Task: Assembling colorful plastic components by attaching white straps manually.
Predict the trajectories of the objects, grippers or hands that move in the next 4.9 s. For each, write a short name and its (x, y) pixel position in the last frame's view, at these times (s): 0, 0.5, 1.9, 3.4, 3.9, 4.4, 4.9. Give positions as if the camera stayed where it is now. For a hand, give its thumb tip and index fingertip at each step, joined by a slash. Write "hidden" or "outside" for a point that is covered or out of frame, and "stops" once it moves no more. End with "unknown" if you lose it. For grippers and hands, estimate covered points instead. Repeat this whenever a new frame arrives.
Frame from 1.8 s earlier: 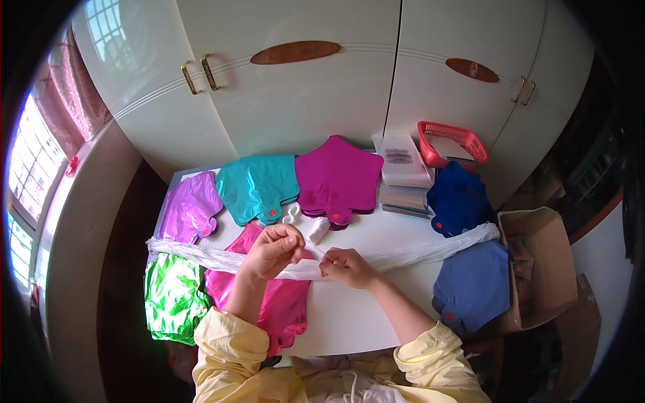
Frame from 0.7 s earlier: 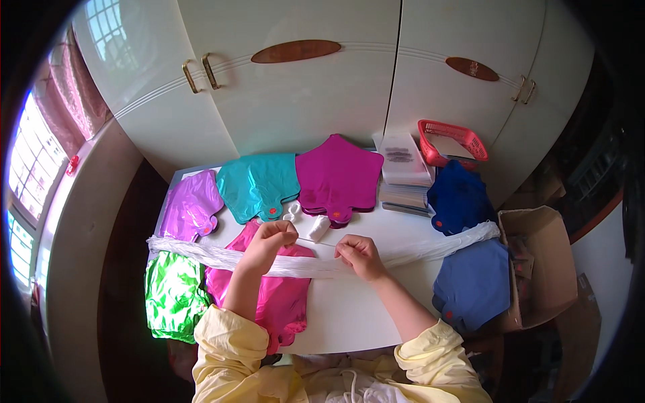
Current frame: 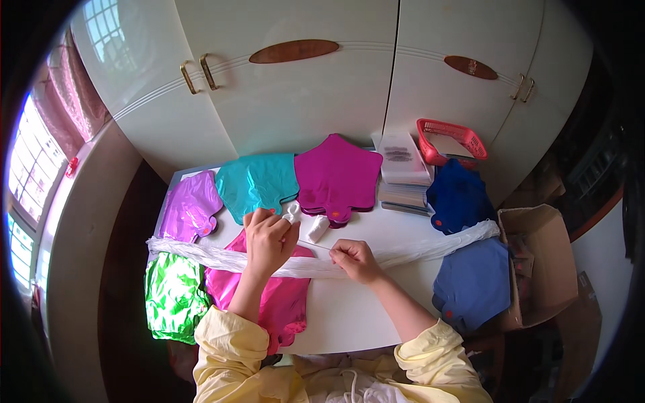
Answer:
thin white ribbon strap: (306, 243) (306, 209) (303, 225) (310, 248) (313, 244) (318, 228) (312, 208)
left hand: (295, 225)/(289, 231) (298, 224)/(313, 205) (278, 226)/(299, 218) (305, 232)/(295, 241) (308, 227)/(303, 228) (312, 232)/(312, 227) (301, 226)/(313, 211)

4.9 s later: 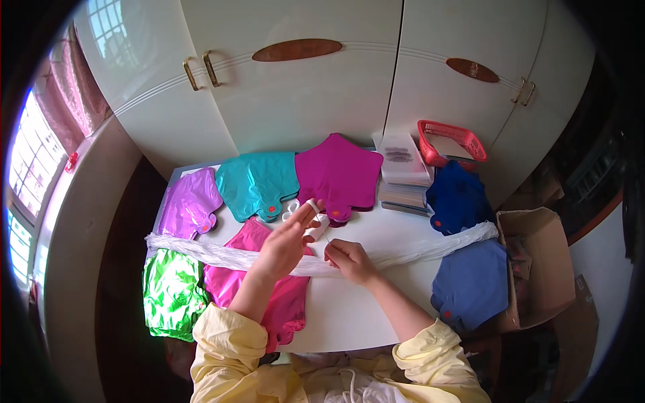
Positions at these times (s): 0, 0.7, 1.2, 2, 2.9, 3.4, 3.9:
thin white ribbon strap: (313, 207) (323, 215) (311, 209) (315, 245) (317, 234) (324, 243) (327, 243)
left hand: (302, 224)/(314, 210) (317, 230)/(322, 226) (302, 221)/(315, 213) (308, 231)/(301, 247) (311, 232)/(316, 226) (320, 238)/(322, 239) (318, 239)/(321, 240)

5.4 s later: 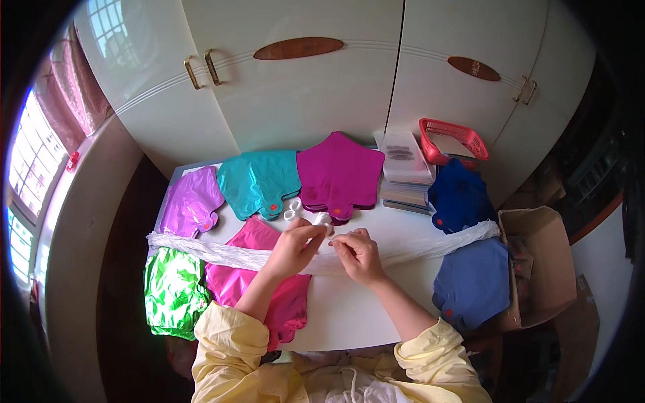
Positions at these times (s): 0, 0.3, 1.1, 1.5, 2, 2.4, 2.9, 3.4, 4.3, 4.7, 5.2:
thin white ribbon strap: (329, 231) (332, 235) (331, 234) (334, 241) (333, 230) (336, 233) (334, 246) (327, 239) (326, 247) (326, 246) (319, 234)
left hand: (320, 238)/(324, 232) (323, 244)/(333, 240) (324, 240)/(334, 236) (326, 247)/(332, 239) (324, 245)/(335, 230) (329, 247)/(336, 233) (333, 250)/(335, 250) (326, 241)/(331, 243) (327, 248)/(321, 247) (321, 249)/(319, 239) (319, 238)/(312, 230)
right hand: (335, 243)/(334, 244) (335, 240)/(335, 240) (332, 245)/(333, 245) (338, 238)/(342, 238) (334, 240)/(337, 239) (331, 242)/(343, 243) (333, 243)/(340, 242) (335, 241)/(330, 234) (330, 249)/(325, 246) (331, 253)/(326, 249) (323, 239)/(319, 229)

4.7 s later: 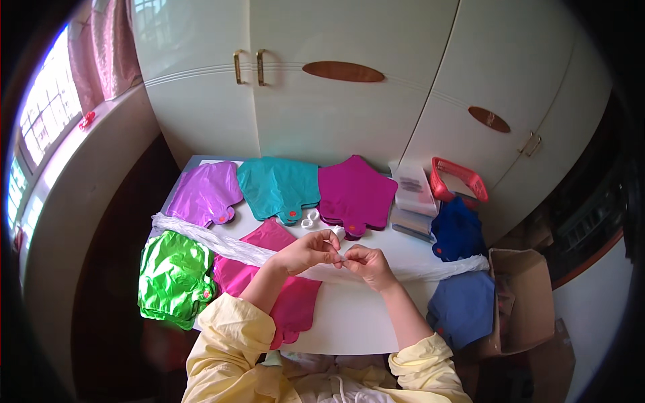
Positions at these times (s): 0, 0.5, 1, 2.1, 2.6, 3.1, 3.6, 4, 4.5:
thin white ribbon strap: (342, 256) (337, 244) (335, 246) (311, 219) (311, 217) (316, 223) stops
left hand: (339, 258)/(337, 249) (337, 248)/(331, 239) (336, 248)/(332, 239) (303, 212)/(303, 209) (299, 224)/(307, 216) (321, 247)/(322, 243) (333, 263)/(333, 260) (336, 264)/(337, 259) (341, 262)/(342, 258)
right hand: (345, 263)/(340, 259) (340, 249)/(336, 240) (342, 247)/(343, 244) (323, 228)/(323, 228) (322, 225)/(322, 226) (344, 256)/(344, 254) (349, 266)/(351, 263) stops

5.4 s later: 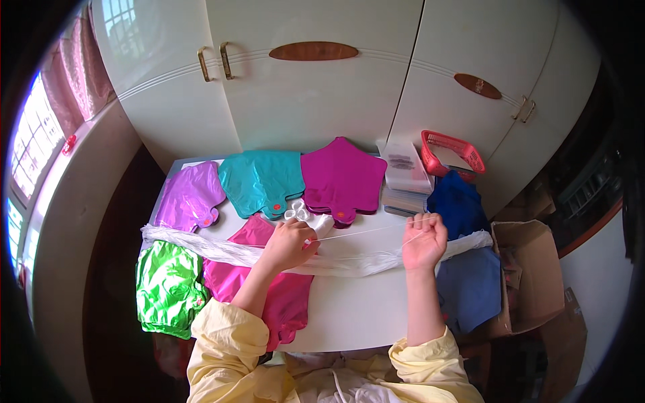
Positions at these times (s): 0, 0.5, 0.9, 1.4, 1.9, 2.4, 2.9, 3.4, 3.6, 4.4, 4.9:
thin white ribbon strap: (358, 233) (355, 239) (345, 237) (331, 244) (316, 240) (295, 222) (310, 237) (332, 248) (336, 244) (337, 239) (334, 234)
left hand: (314, 245)/(313, 242) (345, 247)/(343, 234) (333, 240)/(337, 245) (322, 235)/(325, 245) (280, 217)/(287, 226) (209, 192)/(214, 187) (253, 203)/(261, 205) (323, 243)/(328, 248) (319, 237)/(327, 242) (332, 241)/(340, 236) (330, 239)/(337, 231)
right hand: (439, 218)/(432, 228) (363, 240)/(357, 245) (362, 234)/(356, 238) (338, 261)/(333, 264) (336, 256)/(332, 261) (350, 242)/(351, 254) (361, 236)/(364, 235) (338, 261)/(328, 245) (343, 246)/(336, 252) (344, 250)/(343, 250) (337, 260)/(335, 261)

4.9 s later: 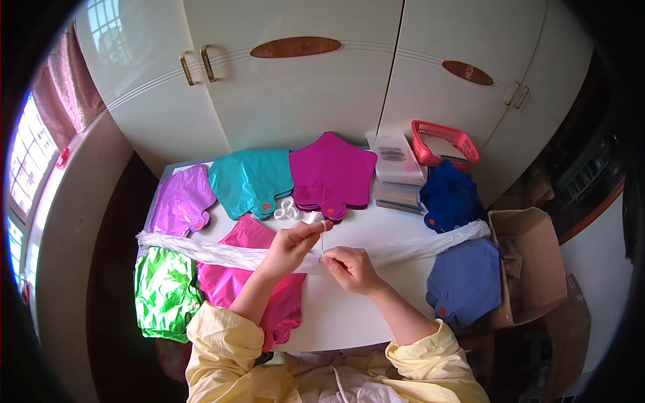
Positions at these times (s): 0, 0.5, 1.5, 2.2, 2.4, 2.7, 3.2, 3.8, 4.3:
thin white ribbon strap: (322, 232) (324, 232) (320, 243) (304, 233) (321, 234) (310, 238) (319, 230) (314, 219) (316, 235)
left hand: (318, 237)/(326, 228) (314, 236)/(326, 229) (313, 233)/(309, 236) (294, 227)/(307, 227) (317, 230)/(317, 222) (303, 230)/(310, 237) (304, 234)/(317, 234) (299, 222)/(316, 222) (303, 228)/(314, 236)
right hand: (326, 258)/(325, 259) (330, 255)/(327, 254) (336, 246)/(338, 249) (332, 250)/(333, 251) stops

